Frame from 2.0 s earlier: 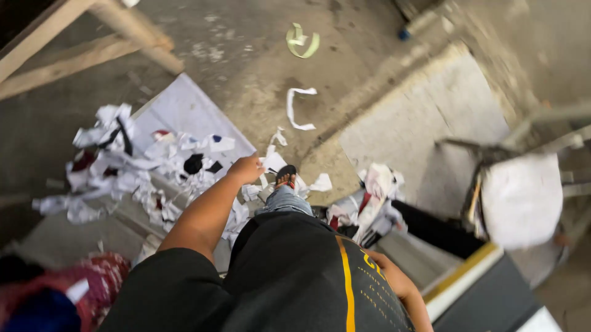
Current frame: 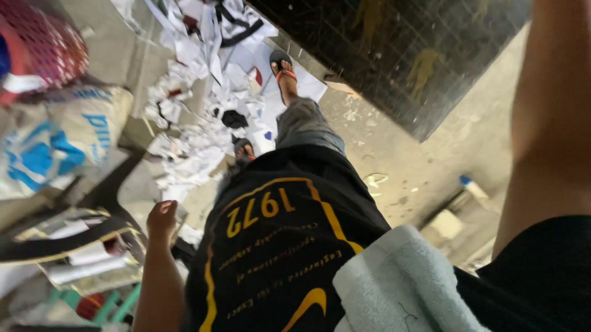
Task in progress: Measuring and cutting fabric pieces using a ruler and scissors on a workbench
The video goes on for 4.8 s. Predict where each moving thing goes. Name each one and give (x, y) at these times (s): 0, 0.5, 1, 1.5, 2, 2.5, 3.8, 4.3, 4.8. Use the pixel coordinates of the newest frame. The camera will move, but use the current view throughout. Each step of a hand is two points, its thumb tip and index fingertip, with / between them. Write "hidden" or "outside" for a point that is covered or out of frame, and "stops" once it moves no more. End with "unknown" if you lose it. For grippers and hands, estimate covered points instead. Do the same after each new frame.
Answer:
lime green tape dispenser: hidden hidden hidden (223, 150) outside outside outside outside outside
left hand: (176, 200)/(174, 201) (218, 192)/(215, 194) (214, 197)/(211, 197) (262, 238)/(258, 235) (323, 302)/(326, 296) (315, 275)/(322, 273) outside outside outside

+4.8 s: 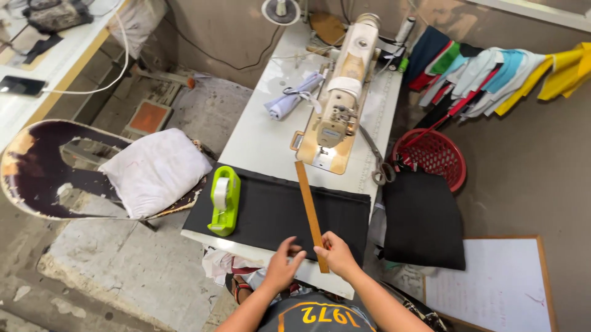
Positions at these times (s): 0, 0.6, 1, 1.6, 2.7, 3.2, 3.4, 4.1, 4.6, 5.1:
wooden ruler: (311, 217) (315, 224) (337, 229) (319, 252) (313, 249) (297, 218) (297, 225) (310, 248) stops
left hand: (302, 254)/(295, 239) (308, 250)/(308, 242) (331, 254)/(330, 246) (298, 251)/(307, 244) (301, 248)/(305, 241) (317, 234)/(310, 235) (319, 241)/(314, 244) (305, 249)/(305, 245) stops
right hand: (315, 248)/(321, 248) (333, 265)/(337, 263) (352, 269)/(355, 269) (366, 253)/(366, 251) (368, 290)/(366, 282) (342, 268)/(343, 266) (345, 267)/(346, 265) (369, 266)/(369, 264) (361, 270)/(364, 268) (361, 267)/(364, 269)

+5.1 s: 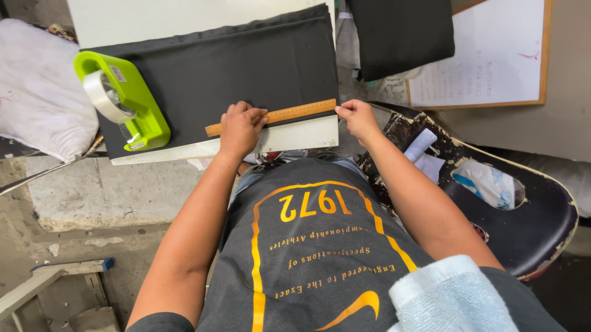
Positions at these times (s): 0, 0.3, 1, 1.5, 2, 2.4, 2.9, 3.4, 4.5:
wooden ruler: (272, 116) (272, 116) (274, 115) (273, 115) (273, 115) (273, 116) (273, 116) (273, 115) (293, 92)
orange tailor's chalk: hidden hidden (345, 130) (328, 141) (325, 132) (331, 116) (336, 115) (336, 115) (341, 117)
left hand: (267, 121)/(265, 114) (267, 121)/(265, 115) (268, 118)/(266, 113) (268, 118)/(266, 112) (268, 119)/(265, 114) (268, 119)/(265, 115) (268, 120)/(265, 115) (268, 119)/(264, 115) (288, 95)/(284, 94)
right hand: (337, 109)/(341, 109) (339, 110)/(341, 110) (334, 141)/(345, 116) (324, 146)/(321, 133) (322, 133)/(323, 133) (327, 119)/(329, 117) (334, 116)/(335, 116) (334, 116)/(335, 115) (338, 122)/(341, 122)

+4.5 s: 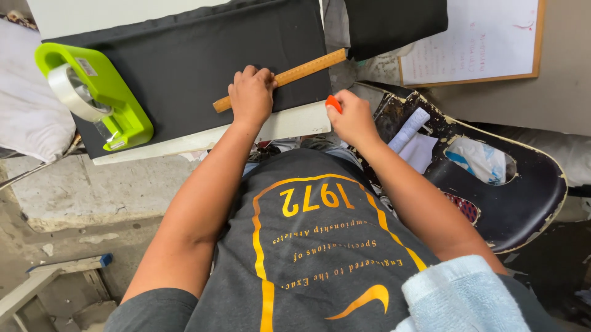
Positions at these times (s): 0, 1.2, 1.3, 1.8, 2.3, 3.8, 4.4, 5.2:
wooden ruler: (281, 79) (309, 90) (308, 90) (308, 92) (307, 84) (247, 112) (245, 111) (236, 90)
orange tailor's chalk: (332, 103) (339, 126) (334, 104) (316, 79) (316, 152) (284, 138) (256, 119) (251, 116)
left hand: (276, 83)/(271, 82) (317, 107)/(305, 73) (316, 108)/(304, 74) (315, 110)/(303, 75) (313, 106)/(297, 69) (240, 113)/(249, 109) (237, 109)/(247, 108) (225, 93)/(235, 87)
right hand: (330, 110)/(332, 109) (336, 126)/(335, 128) (335, 109)/(332, 109) (319, 83)/(317, 85) (316, 155)/(314, 152) (285, 141)/(284, 138) (256, 124)/(260, 120) (256, 123)/(262, 126)

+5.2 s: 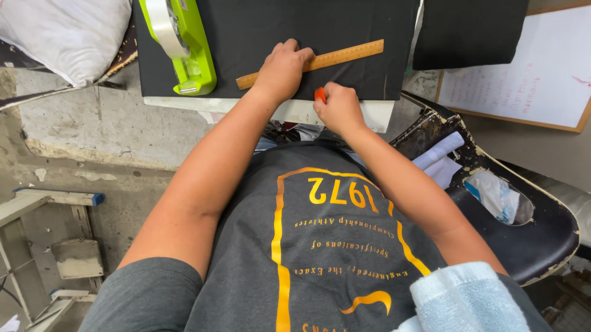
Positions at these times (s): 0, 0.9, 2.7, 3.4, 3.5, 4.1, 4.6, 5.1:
lime green tape dispenser: (178, 39) (178, 39) outside (194, 9) stops
wooden ruler: (311, 64) (244, 121) (216, 105) (244, 88) (242, 89) (241, 90) (241, 92) (239, 87)
orange tailor's chalk: (319, 95) (345, 65) hidden (332, 155) (321, 151) (276, 127) (259, 102) (286, 108)
left hand: (300, 64)/(310, 61) (238, 127)/(246, 117) (206, 109)/(226, 99) (235, 86)/(254, 84) (233, 87)/(252, 83) (232, 88)/(249, 85) (235, 86)/(251, 81) (208, 97)/(229, 83)
right hand: (322, 103)/(327, 108) (320, 68)/(333, 66) outside (328, 156)/(326, 144) (319, 153)/(317, 139) (269, 131)/(273, 125) (257, 104)/(265, 112) (282, 109)/(282, 112)

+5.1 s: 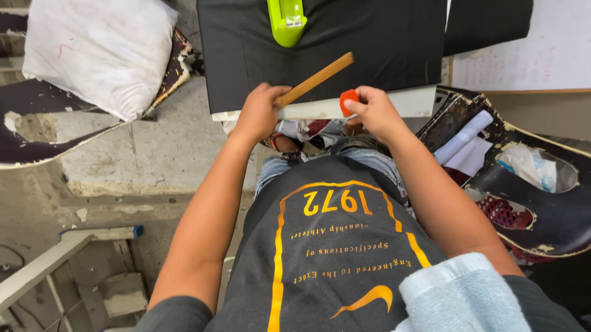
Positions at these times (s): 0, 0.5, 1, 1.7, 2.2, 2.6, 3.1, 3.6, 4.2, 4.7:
lime green tape dispenser: (287, 15) (287, 15) outside outside outside outside hidden hidden hidden hidden
wooden ruler: (299, 90) (279, 91) (274, 98) (269, 97) (274, 94) (287, 72) (295, 64) (296, 62) (296, 58) (295, 55)
orange tailor's chalk: (348, 101) hidden hidden hidden hidden hidden hidden hidden (343, 56) (305, 4)
left hand: (272, 104)/(288, 89) (264, 114)/(272, 93) (264, 109)/(270, 92) (262, 104)/(267, 91) (265, 110)/(268, 97) (290, 90)/(282, 78) (301, 85)/(290, 46) (303, 84)/(293, 41) (302, 79)/(293, 36) (301, 76)/(293, 33)
right hand: (344, 103)/(345, 106) outside/(321, 4) outside unknown

